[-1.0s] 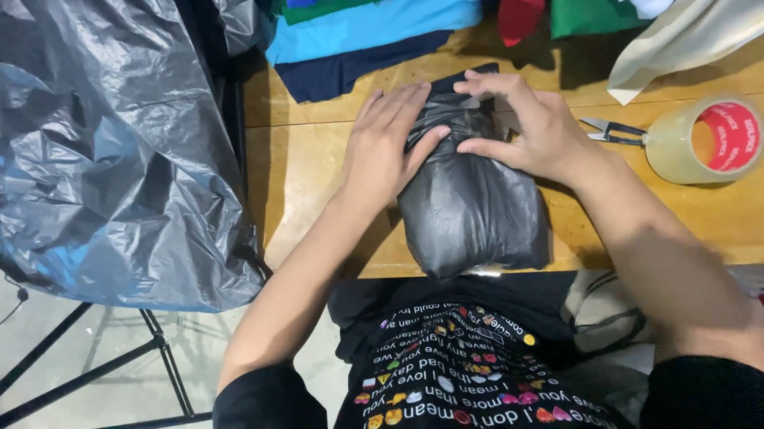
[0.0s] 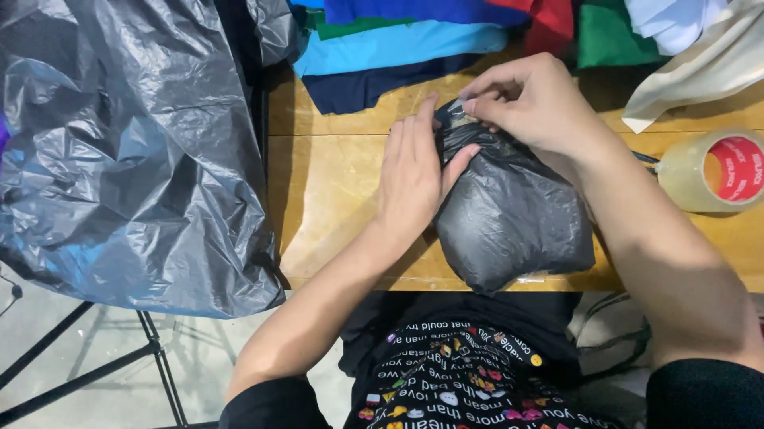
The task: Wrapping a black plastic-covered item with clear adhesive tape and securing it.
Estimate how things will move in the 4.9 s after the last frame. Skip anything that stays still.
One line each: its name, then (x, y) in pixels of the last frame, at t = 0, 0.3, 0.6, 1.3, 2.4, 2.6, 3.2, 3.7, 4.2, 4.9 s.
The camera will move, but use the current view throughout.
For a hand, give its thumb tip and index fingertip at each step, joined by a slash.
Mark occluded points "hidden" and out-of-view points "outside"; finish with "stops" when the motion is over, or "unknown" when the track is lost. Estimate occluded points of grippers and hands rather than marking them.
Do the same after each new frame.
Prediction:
black plastic-wrapped package: (507, 197) (506, 197) (506, 198) (505, 196) (511, 195) (510, 196) (509, 195) (508, 190) (506, 189) (512, 148)
left hand: (479, 146)/(435, 96) (477, 148)/(432, 101) (474, 147)/(450, 119) (474, 146)/(454, 132) (476, 150)/(456, 136) (476, 150)/(455, 141) (476, 146)/(458, 133) (452, 115)/(452, 107) (432, 77)/(430, 84) (442, 154)/(454, 56)
right hand: (460, 108)/(457, 99) (458, 113)/(448, 103) (457, 114)/(448, 104) (455, 90)/(464, 80) (468, 122)/(443, 109) (473, 129)/(450, 112) (474, 125)/(448, 99) (512, 116)/(503, 97) (548, 150)/(562, 121) (556, 198)/(573, 117)

